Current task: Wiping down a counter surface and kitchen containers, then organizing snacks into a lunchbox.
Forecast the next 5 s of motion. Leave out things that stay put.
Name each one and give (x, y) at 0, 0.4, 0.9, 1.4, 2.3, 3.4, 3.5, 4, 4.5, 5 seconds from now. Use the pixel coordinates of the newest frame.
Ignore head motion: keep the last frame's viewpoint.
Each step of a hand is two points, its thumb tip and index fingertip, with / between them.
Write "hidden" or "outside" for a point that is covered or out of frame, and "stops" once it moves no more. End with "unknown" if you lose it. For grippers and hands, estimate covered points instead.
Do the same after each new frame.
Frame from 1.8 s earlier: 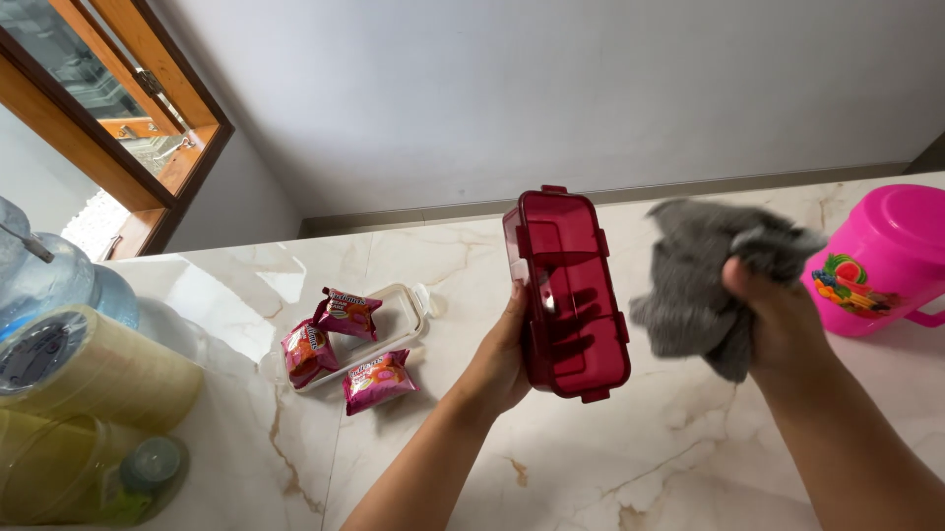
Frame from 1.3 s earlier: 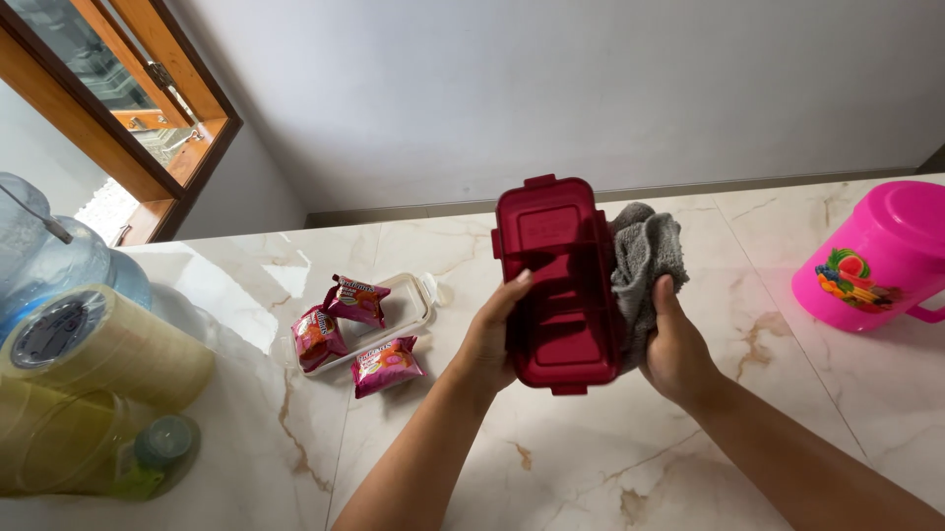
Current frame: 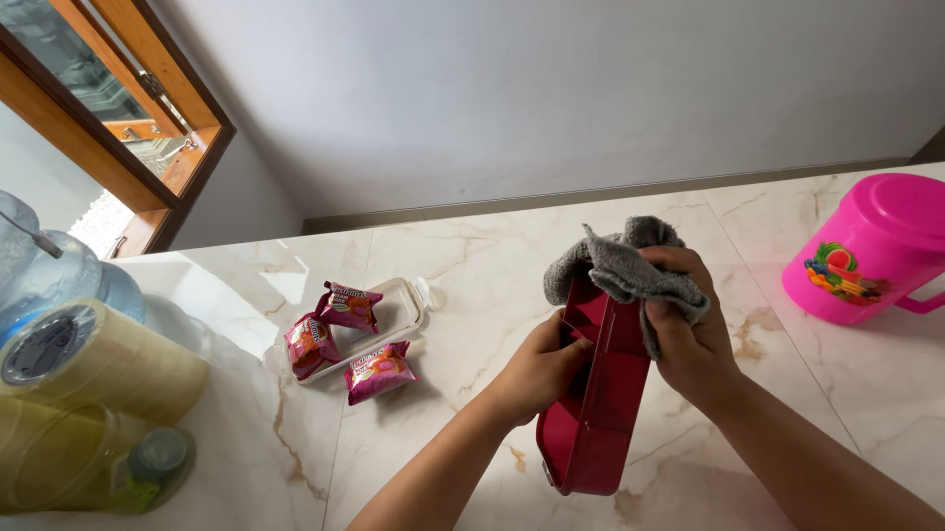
dark red plastic lunchbox: (594, 378) (582, 353) (497, 321) (484, 300) (527, 327) (535, 284) (533, 281) (559, 297) (576, 323) (524, 288)
gray cleaning cloth: (626, 267) (589, 281) (561, 297) (532, 358) (559, 295) (603, 313) (607, 302) (632, 290) (610, 302) (647, 300)
left hand: (594, 342)/(605, 330) (560, 314)/(569, 307) (469, 280)/(504, 271) (435, 353)/(452, 334) (438, 354)/(436, 328) (499, 278)/(508, 249) (489, 281)/(512, 262) (514, 278)/(572, 270) (590, 323)/(577, 260) (497, 272)/(531, 257)
right hand: (652, 297)/(635, 262) (627, 320)/(592, 300) (562, 339)/(562, 292) (535, 427)/(496, 386) (563, 326)/(550, 268) (583, 334)/(633, 255) (585, 329)/(634, 250) (617, 286)/(629, 233) (647, 303)/(582, 291) (694, 263)/(639, 263)

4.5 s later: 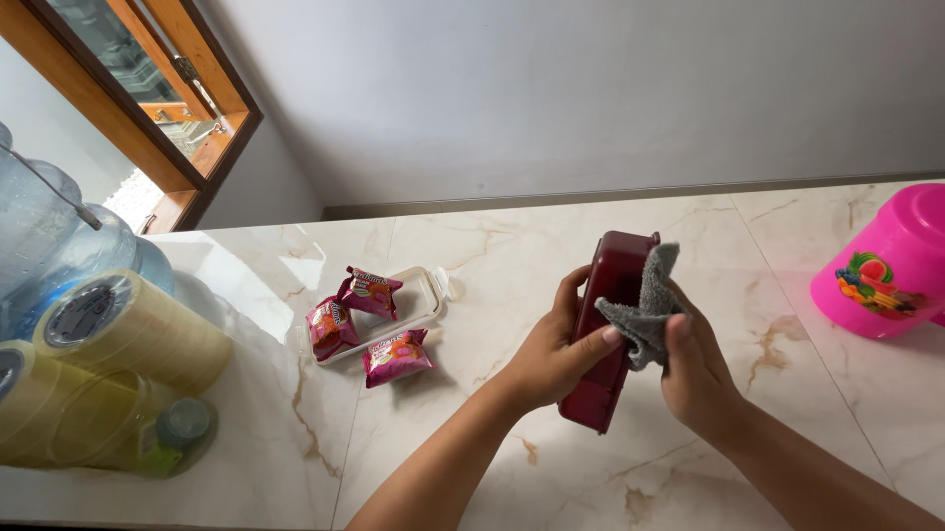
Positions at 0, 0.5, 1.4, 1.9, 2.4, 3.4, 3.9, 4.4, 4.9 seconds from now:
dark red plastic lunchbox: (607, 330) (553, 290) (585, 321) (584, 321) (566, 323) (591, 332) (604, 343) (576, 296) (548, 255)
gray cleaning cloth: (645, 311) (684, 311) (617, 349) (643, 303) (664, 329) (713, 246) (694, 288) (619, 330) (601, 319)
left hand: (624, 332)/(611, 265) (529, 273)/(562, 259) (547, 277)/(602, 293) (579, 310)/(585, 259) (501, 276)/(583, 279) (582, 322)/(592, 274) (628, 346)/(597, 278) (598, 306)/(541, 240) (577, 298)/(504, 210)
right hand: (687, 315)/(615, 298) (738, 275)/(677, 272) (620, 362)/(644, 310) (634, 290)/(613, 273) (661, 301)/(660, 226) (737, 240)/(710, 218) (666, 302)/(666, 265) (611, 355)/(592, 305) (606, 331)/(588, 310)

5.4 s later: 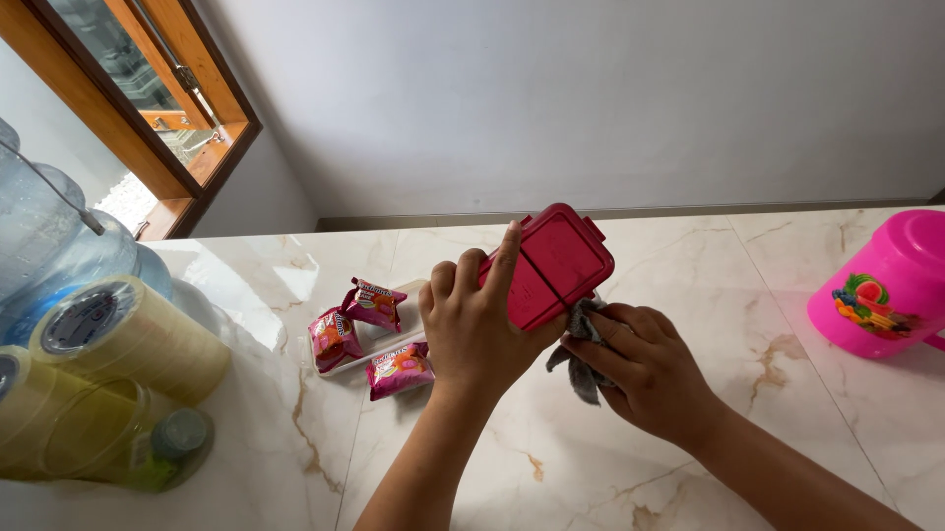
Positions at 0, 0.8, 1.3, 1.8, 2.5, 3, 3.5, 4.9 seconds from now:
dark red plastic lunchbox: (539, 274) (548, 272) (559, 286) (565, 298) (579, 313) (579, 314) (574, 316) (601, 311)
gray cleaning cloth: (582, 351) (624, 320) (649, 321) (671, 317) (686, 313) (658, 312) (653, 314) (692, 298)
left hand: (564, 313)/(515, 227) (574, 315)/(513, 231) (574, 338)/(529, 239) (578, 335)/(561, 257) (599, 333)/(628, 305) (595, 331)/(620, 303) (600, 335)/(611, 316) (537, 289)/(566, 275)
right hand: (595, 366)/(574, 339) (640, 339)/(618, 301) (658, 332)/(650, 287) (680, 296)/(705, 233) (681, 318)/(689, 245) (652, 329)/(661, 259) (659, 334)/(656, 257) (694, 267)/(695, 225)

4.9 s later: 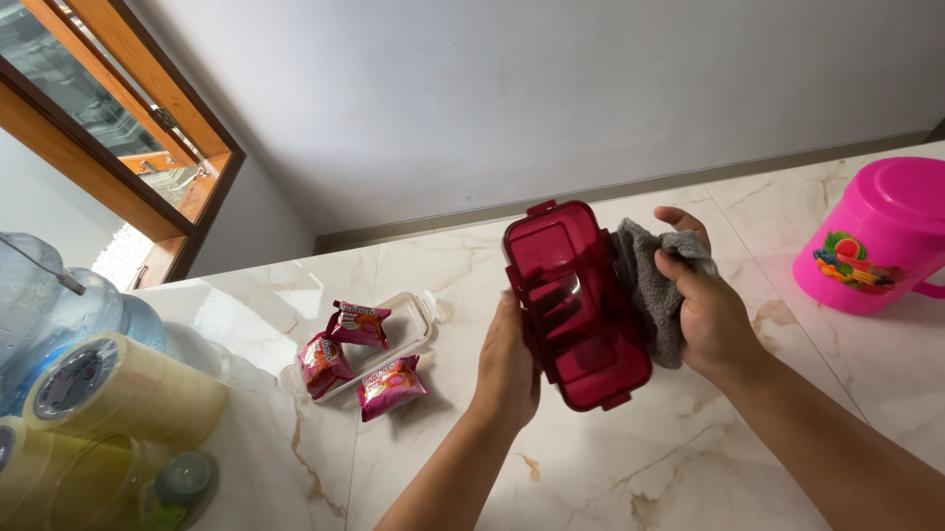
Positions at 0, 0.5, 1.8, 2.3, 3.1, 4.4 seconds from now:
dark red plastic lunchbox: (577, 305) (562, 328) (516, 296) (529, 303) (493, 286) (532, 294)
gray cleaning cloth: (661, 283) (666, 314) (640, 339) (641, 339) (617, 336) (639, 347)
left hand: (511, 292)/(542, 272) (514, 299)/(545, 296) (452, 281)/(512, 281) (464, 285)/(522, 293) (476, 333)/(454, 274) (441, 276)/(516, 259)
right hand: (659, 253)/(657, 210) (669, 276)/(647, 223) (636, 296)/(602, 243) (638, 295)/(609, 234) (627, 313)/(627, 236) (637, 291)/(606, 275)

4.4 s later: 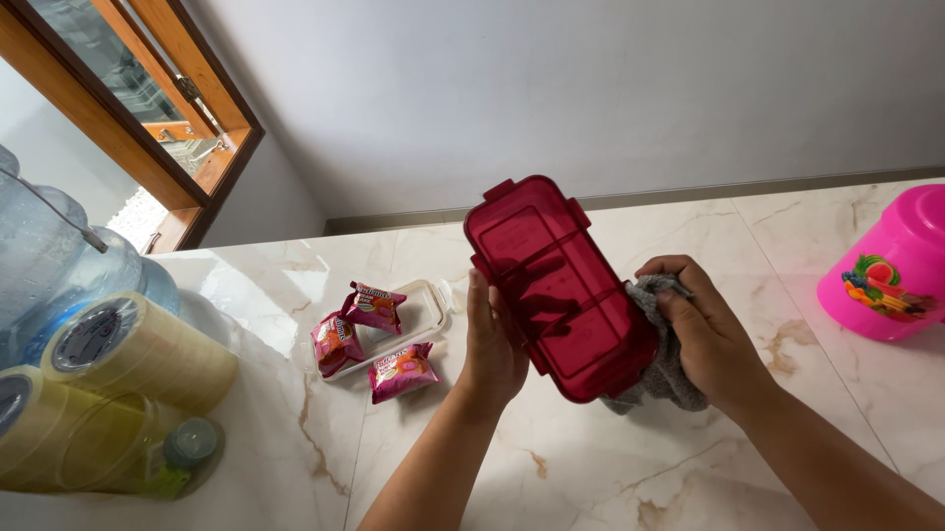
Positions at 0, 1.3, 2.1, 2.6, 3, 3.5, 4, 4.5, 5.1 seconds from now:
dark red plastic lunchbox: (557, 289) (520, 300) (528, 302) (522, 299) (519, 295) (523, 299) (520, 299) (518, 299) (536, 302)
gray cleaning cloth: (663, 350) (624, 346) (639, 330) (624, 348) (633, 337) (628, 350) (629, 346) (626, 352) (635, 351)
left hand: (467, 265)/(541, 254) (449, 276)/(499, 263) (453, 265)/(513, 261) (447, 273)/(498, 261) (442, 271)/(489, 258) (449, 269)/(498, 255) (442, 280)/(492, 263) (448, 280)/(493, 264) (470, 262)/(525, 259)
right hand: (665, 293)/(633, 275) (621, 336)/(604, 320) (634, 310)/(618, 293) (628, 328)/(607, 313) (632, 325)/(622, 302) (629, 331)/(613, 314) (640, 331)/(614, 312) (637, 336)/(608, 320) (636, 340)/(609, 326)

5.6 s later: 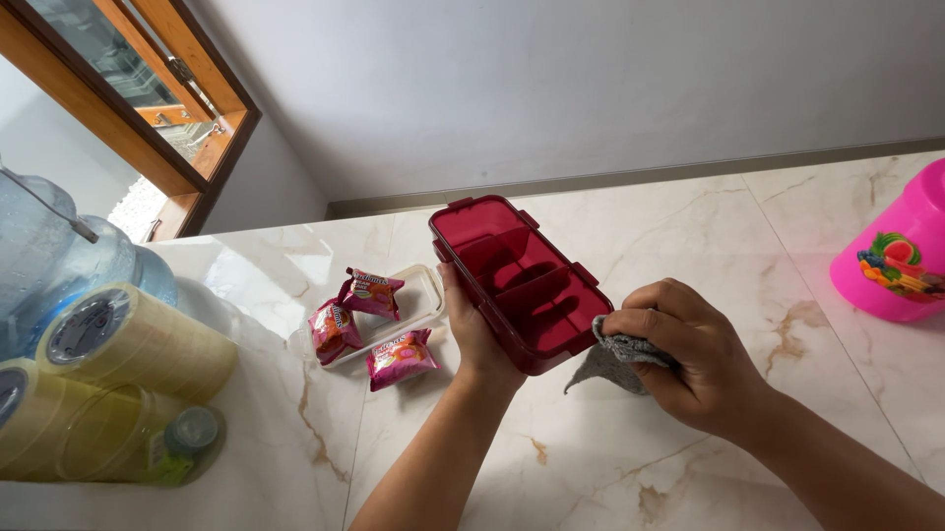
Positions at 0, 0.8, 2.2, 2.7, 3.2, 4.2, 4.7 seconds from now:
dark red plastic lunchbox: (520, 283) (652, 391) (598, 340) (545, 293) (566, 302) (587, 307) (551, 287)
gray cleaning cloth: (617, 358) (734, 284) (629, 339) (588, 338) (600, 367) (667, 281) (629, 320)
left hand: (444, 241)/(508, 234) (598, 308)/(657, 332) (562, 283)/(601, 275) (495, 263)/(552, 258) (514, 262)/(566, 261) (542, 265)/(569, 273) (506, 249)/(532, 240)
right hand: (624, 345)/(599, 331) (773, 255)/(784, 208) (609, 392)/(596, 296) (579, 404)/(587, 332) (568, 438)/(594, 384) (729, 244)/(654, 240) (620, 320)/(609, 267)

